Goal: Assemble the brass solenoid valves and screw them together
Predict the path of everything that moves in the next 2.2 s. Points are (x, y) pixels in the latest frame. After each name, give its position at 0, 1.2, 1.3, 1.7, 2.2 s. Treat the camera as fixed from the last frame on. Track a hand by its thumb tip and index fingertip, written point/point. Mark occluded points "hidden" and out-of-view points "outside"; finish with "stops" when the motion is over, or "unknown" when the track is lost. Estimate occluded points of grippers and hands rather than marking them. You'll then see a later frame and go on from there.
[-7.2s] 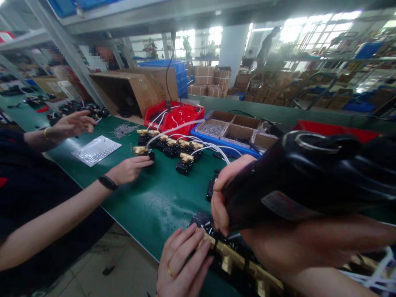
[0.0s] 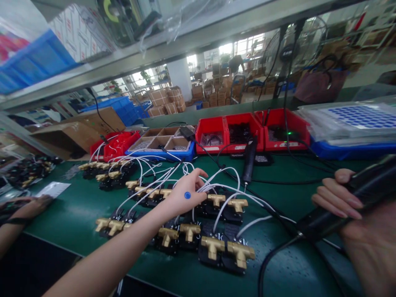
black electric screwdriver: (353, 198) (341, 194) (341, 194) (341, 195) (367, 198)
bunch of white valve cables: (207, 183) (207, 185) (209, 185) (211, 209) (210, 268)
left hand: (204, 195)/(209, 180) (218, 190)/(216, 180) (218, 190)/(218, 179) (217, 220)/(224, 194) (236, 209)/(234, 201)
right hand: outside/(346, 184) outside/(327, 182) outside/(325, 182) outside/(331, 182) outside/(354, 183)

